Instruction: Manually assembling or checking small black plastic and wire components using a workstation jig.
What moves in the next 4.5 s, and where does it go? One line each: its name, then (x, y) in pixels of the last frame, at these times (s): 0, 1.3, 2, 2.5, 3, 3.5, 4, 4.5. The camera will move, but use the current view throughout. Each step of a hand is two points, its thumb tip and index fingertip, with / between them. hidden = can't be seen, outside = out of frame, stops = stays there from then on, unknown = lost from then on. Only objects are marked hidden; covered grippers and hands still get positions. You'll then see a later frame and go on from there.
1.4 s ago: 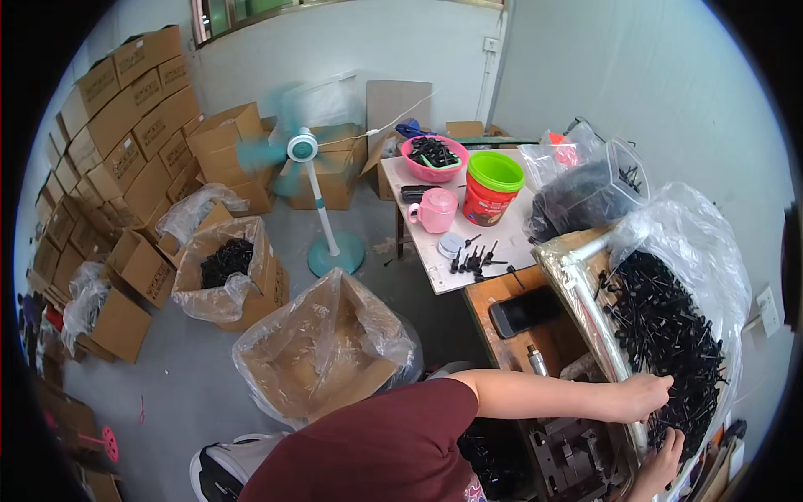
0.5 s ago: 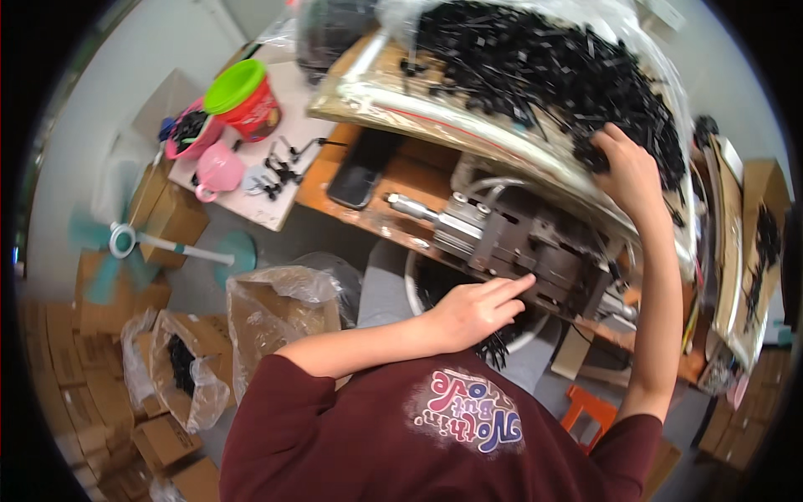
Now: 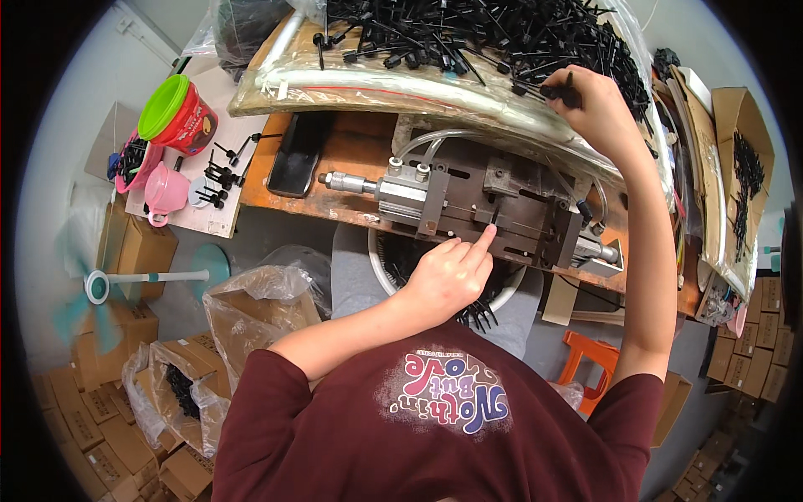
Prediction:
bunch of black plastic stems: (563, 92) (582, 224) (546, 267) (575, 262) (524, 275) (561, 270) (540, 264) (575, 261)
black plastic stem with cap: hidden hidden (514, 274) (494, 216) (495, 220) hidden hidden hidden
black plastic stem with cap: hidden hidden hidden hidden (515, 276) (495, 213) (492, 226) hidden
black plastic stem with cap: hidden hidden hidden hidden hidden hidden (522, 267) (492, 215)
left hand: (472, 274)/(479, 259) (471, 275)/(479, 260) (500, 290)/(523, 258) (477, 274)/(480, 259) (511, 299)/(517, 265) (477, 270)/(483, 254) (503, 303)/(518, 280) (482, 270)/(484, 255)
right hand: (551, 100)/(550, 82) (583, 213)/(568, 210) (563, 240)/(549, 254) (557, 253)/(563, 243) (522, 285)/(524, 250) (544, 257)/(551, 244) (518, 258)/(522, 263) (610, 270)/(565, 238)

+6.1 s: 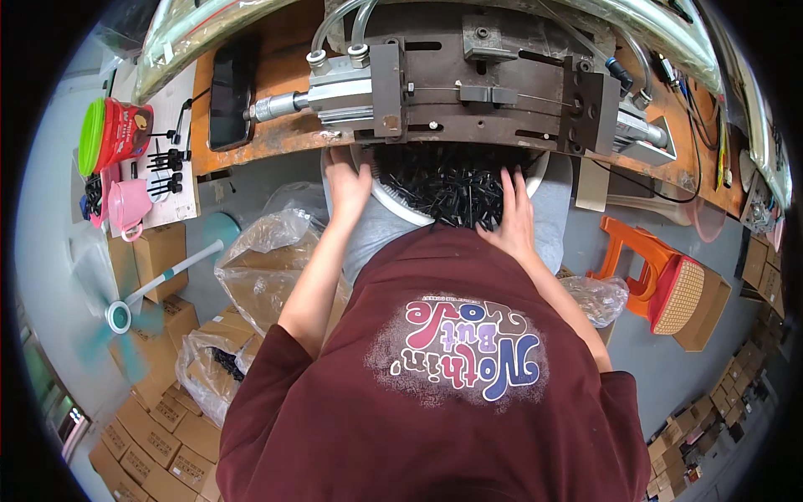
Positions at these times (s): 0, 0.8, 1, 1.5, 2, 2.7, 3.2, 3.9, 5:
bunch of black plastic stems: hidden hidden hidden hidden outside outside hidden outside (641, 137)
left hand: (367, 160)/(346, 140) (367, 168)/(343, 132) (368, 176)/(349, 150) (426, 208)/(437, 196) (440, 222)/(463, 206) (444, 222)/(471, 205) (438, 185)/(467, 169) (496, 11)/outside (480, 166)/(489, 139)
right hand: (484, 222)/(508, 171) (468, 170)/(484, 134) (490, 191)/(507, 150) (608, 33)/(611, 13) outside outside unknown

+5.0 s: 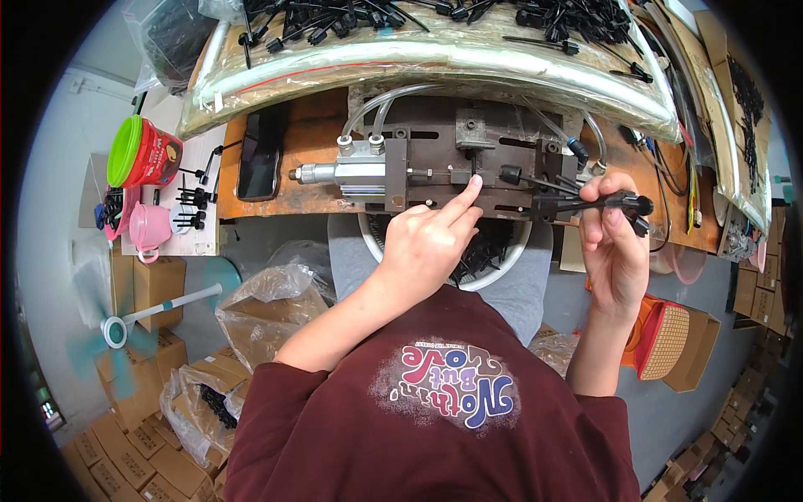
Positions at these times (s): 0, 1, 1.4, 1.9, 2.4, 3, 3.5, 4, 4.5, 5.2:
bunch of black plastic stems: (590, 202) (587, 225) (505, 270) (523, 284) (527, 270) (498, 260) (521, 252) (504, 217) (471, 171) hidden
black plastic stem with cap: hidden (474, 170) (480, 190) hidden hidden hidden hidden hidden hidden hidden
left hand: (466, 235)/(473, 212) (474, 232)/(474, 213) (473, 264)/(478, 228) (453, 252)/(469, 225) (466, 231)/(470, 212) (481, 269)/(495, 235) (465, 233)/(472, 214) (464, 235)/(469, 218) (452, 293)/(457, 275) (426, 286)/(459, 270)
right hand: (607, 211)/(599, 181) (560, 225)/(573, 196) (496, 270)/(497, 236) (503, 271)/(514, 232) (526, 254)/(536, 244) (503, 247)/(504, 228) (501, 265)/(529, 228) (497, 245)/(505, 223) (473, 235)/(475, 220) (573, 16)/outside

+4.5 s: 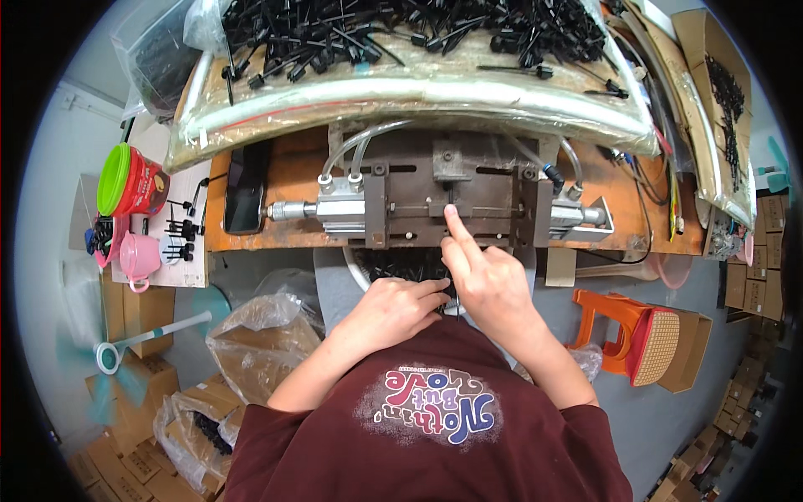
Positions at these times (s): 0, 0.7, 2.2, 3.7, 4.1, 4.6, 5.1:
bunch of black plastic stems: hidden (525, 42) (529, 39) (526, 257) (564, 235) (545, 244) (526, 251)
black plastic stem with cap: hidden hidden hidden (490, 279) (450, 213) (452, 203) hidden
left hand: (436, 319)/(440, 302) (410, 315)/(442, 298) (393, 203)/(396, 156) (476, 306)/(482, 248) (451, 283)/(449, 262) (467, 270)/(467, 241) (475, 312)/(483, 274)
right hand: (454, 263)/(456, 249) (549, 36)/(527, 21) (516, 33)/(511, 28) (543, 229)/(525, 232) (578, 217)/(566, 212) (556, 228)/(545, 224) (537, 225)/(521, 226)

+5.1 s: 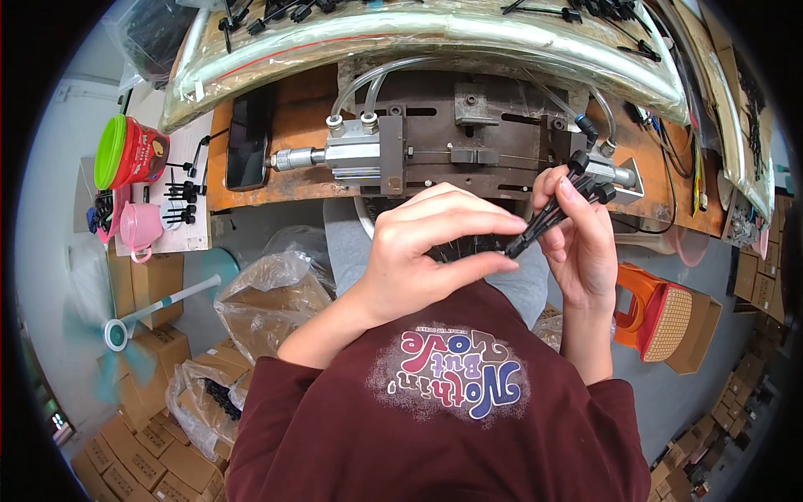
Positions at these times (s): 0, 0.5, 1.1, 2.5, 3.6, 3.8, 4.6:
bunch of black plastic stems: (558, 206) (584, 197) (567, 207) (606, 222) (571, 243) (556, 243) (568, 234)
black plastic stem with cap: (522, 241) (476, 152) (476, 160) hidden hidden hidden hidden
left hand: (502, 271)/(513, 228) (470, 224)/(473, 205) (499, 274)/(515, 235) (476, 215)/(475, 196) (471, 214)/(476, 194) (497, 243)/(506, 203) (472, 215)/(475, 197)
right hand: (572, 179)/(554, 178) (596, 177)/(584, 170) (579, 183)/(561, 180) (573, 195)/(578, 176) (566, 206)/(568, 178) (545, 217)/(546, 192) (531, 253)/(574, 170)

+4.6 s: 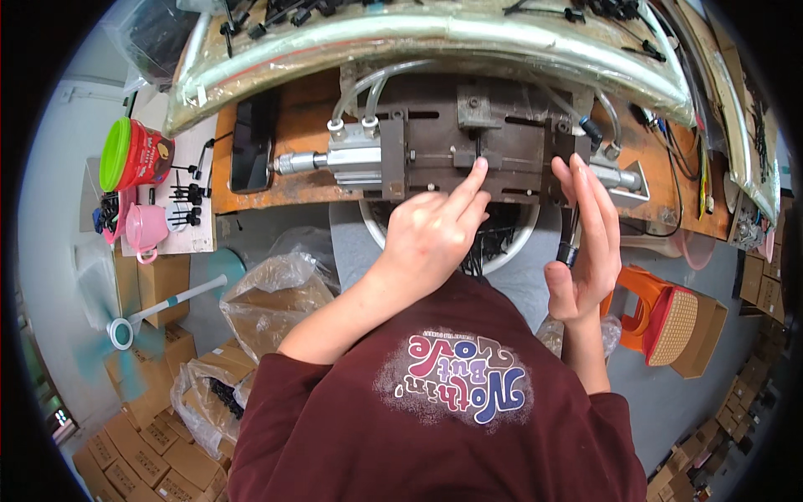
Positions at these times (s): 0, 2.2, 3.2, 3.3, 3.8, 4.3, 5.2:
bunch of black plastic stems: (570, 238) (478, 149) hidden hidden hidden hidden hidden
bunch of black plastic stems: hidden hidden outside outside outside outside (582, 10)
left hand: (475, 219)/(478, 201) (445, 227)/(458, 194) (474, 216)/(476, 202) (472, 217)/(474, 203) (495, 262)/(491, 220) (490, 97)/(493, 52) (503, 7)/outside
right hand: (532, 258)/(576, 173) (487, 218)/(487, 206) outside outside outside outside (603, 14)/(586, 2)

